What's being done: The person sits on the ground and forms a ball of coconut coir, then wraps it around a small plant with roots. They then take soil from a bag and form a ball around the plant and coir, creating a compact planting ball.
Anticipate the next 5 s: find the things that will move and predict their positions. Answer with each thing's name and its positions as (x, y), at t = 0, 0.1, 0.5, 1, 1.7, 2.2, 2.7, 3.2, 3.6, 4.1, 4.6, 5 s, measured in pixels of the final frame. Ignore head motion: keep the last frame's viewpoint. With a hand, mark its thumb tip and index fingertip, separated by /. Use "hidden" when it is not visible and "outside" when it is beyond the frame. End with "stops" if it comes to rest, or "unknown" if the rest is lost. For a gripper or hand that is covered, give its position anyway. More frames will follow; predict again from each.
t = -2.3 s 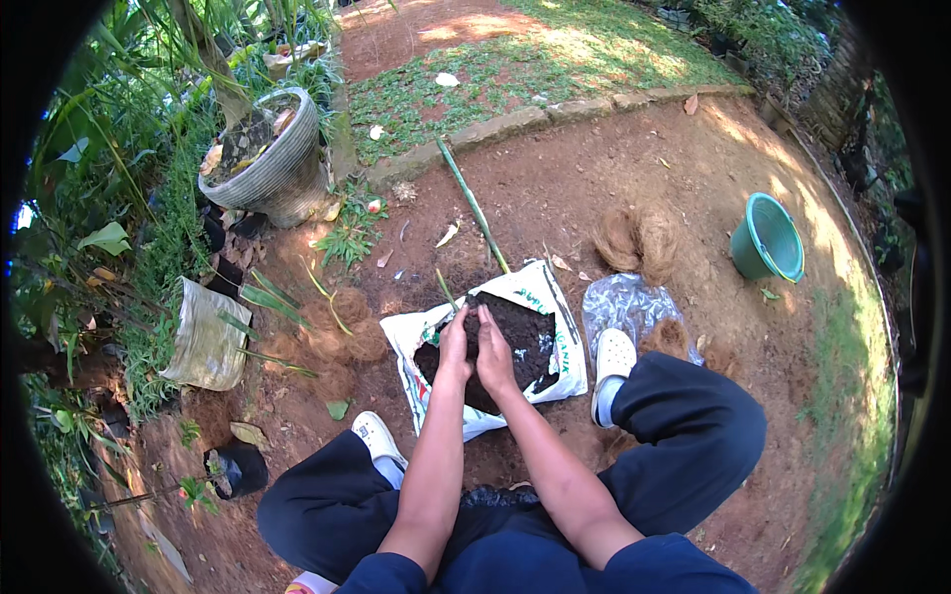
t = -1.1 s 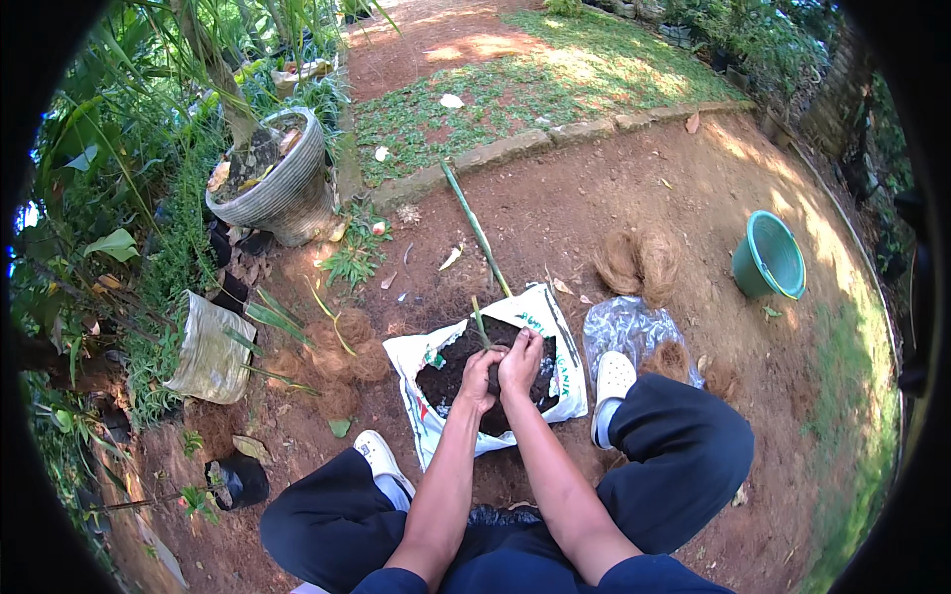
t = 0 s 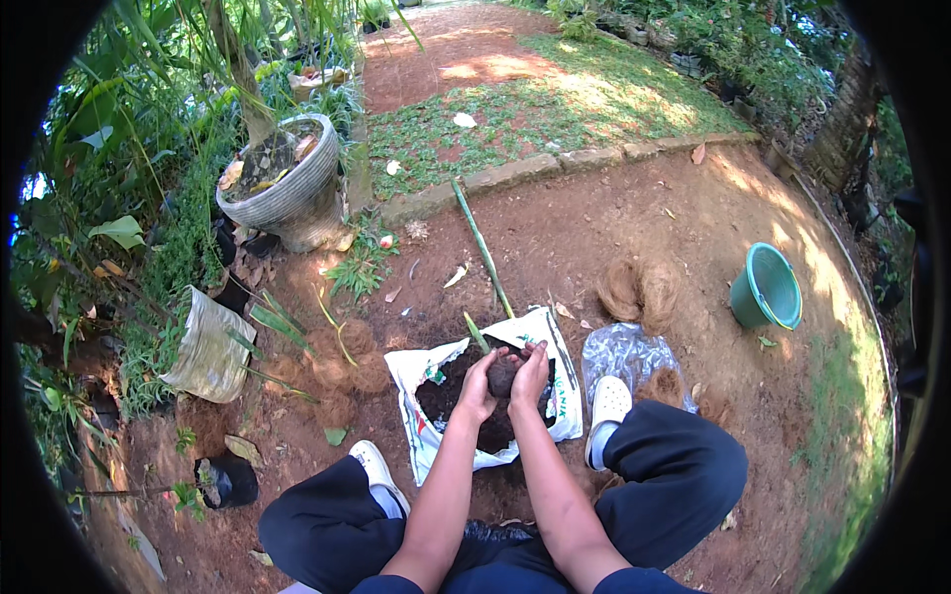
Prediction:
soil ball with small green plant: (502, 374) (497, 377) (494, 380) (494, 383) (463, 394) (465, 392) (480, 392) (492, 387) (491, 384) (492, 386) (496, 375) (490, 383)
left hand: (490, 349)/(507, 352) (491, 351)/(506, 356) (495, 354)/(504, 362) (497, 368)/(503, 367) (455, 372)/(462, 374) (455, 372)/(464, 373) (470, 366)/(477, 370) (496, 363)/(506, 365) (491, 361)/(502, 366) (493, 363)/(503, 367) (485, 354)/(498, 359) (491, 369)/(502, 365)
right hand: (539, 345)/(525, 345) (532, 348)/(518, 349) (517, 348)/(511, 350) (513, 359)/(511, 357) (485, 396)/(511, 376) (490, 400)/(498, 387) (531, 364)/(503, 367) (504, 368)/(507, 358) (506, 367)/(521, 352) (519, 360)/(519, 354) (532, 349)/(519, 350) (520, 358)/(512, 355)

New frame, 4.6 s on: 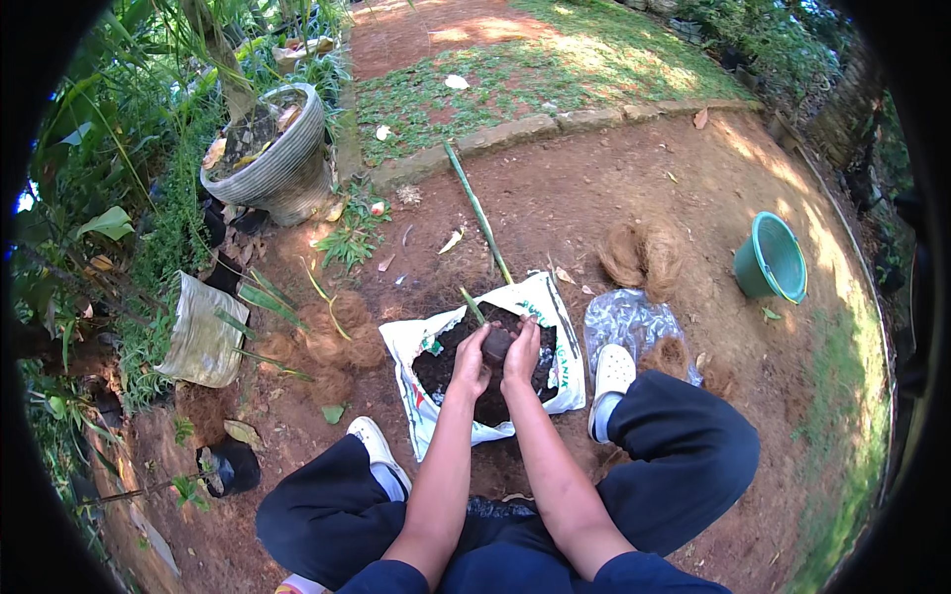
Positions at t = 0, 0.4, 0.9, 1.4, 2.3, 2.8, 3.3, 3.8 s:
left hand: (483, 323)/(496, 328) (490, 339)/(501, 334) (488, 325)/(500, 327) (482, 323)/(497, 338) (505, 338)/(500, 321) (499, 338)/(493, 317) (509, 343)/(489, 316) (494, 328)/(489, 312)
right hand: (532, 317)/(519, 318) (520, 326)/(511, 324) (538, 320)/(517, 318) (520, 324)/(517, 322) (509, 328)/(496, 327) stops

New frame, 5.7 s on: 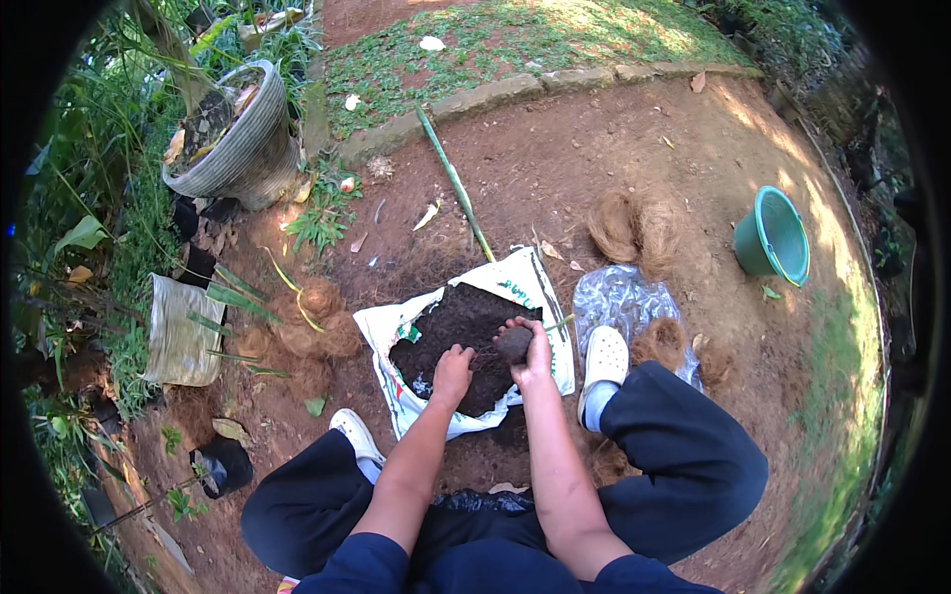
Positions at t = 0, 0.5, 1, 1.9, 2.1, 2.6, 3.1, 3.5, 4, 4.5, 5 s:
soil ball with small green plant: (514, 343) (508, 333) (477, 339) (479, 337) (472, 343) (474, 335) (469, 329) (471, 336) (496, 329) (505, 328) (509, 331)
left hand: (473, 369)/(470, 355) (451, 328)/(461, 319) (443, 316)/(453, 301) (456, 319)/(469, 310) (451, 326)/(459, 317) (441, 304)/(457, 294) (446, 306)/(451, 293) (447, 315)/(450, 304) (460, 316)/(456, 304) (461, 354)/(446, 329) (451, 346)/(436, 327)
right hand: (526, 320)/(519, 320) (517, 309)/(511, 308) (478, 317)/(477, 308) (475, 316)/(474, 314) (466, 322)/(465, 320) (468, 315)/(467, 306) (470, 314)/(465, 301) (464, 314)/(457, 312) (504, 308)/(505, 307) (514, 308)/(515, 308) (518, 311)/(519, 311)

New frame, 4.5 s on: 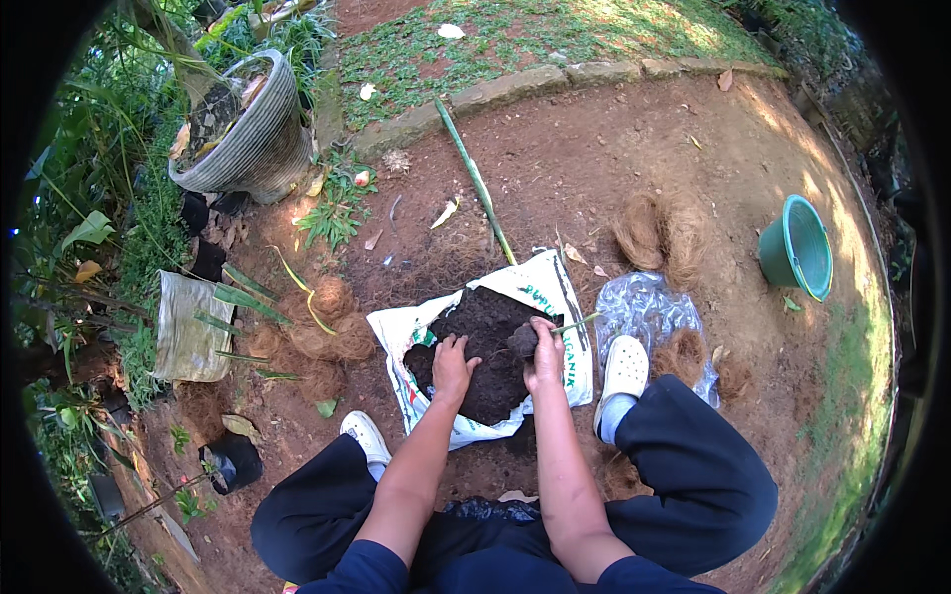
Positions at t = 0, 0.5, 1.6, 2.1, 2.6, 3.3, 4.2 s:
soil ball with small green plant: (525, 340) (528, 344) (508, 347) (503, 342) (508, 345) (509, 341) (501, 339)
left hand: (478, 362)/(463, 336) (468, 355)/(453, 334) (451, 336)/(469, 331) (479, 330)/(491, 316) (483, 329)/(496, 315) (488, 325)/(495, 314) (495, 319)/(511, 316)
right hand: (535, 321)/(535, 320) (538, 324)/(540, 323) (516, 317)/(516, 315) (502, 326)/(504, 325) (512, 323)/(507, 323) (508, 319)/(506, 318) (510, 312)/(511, 295)

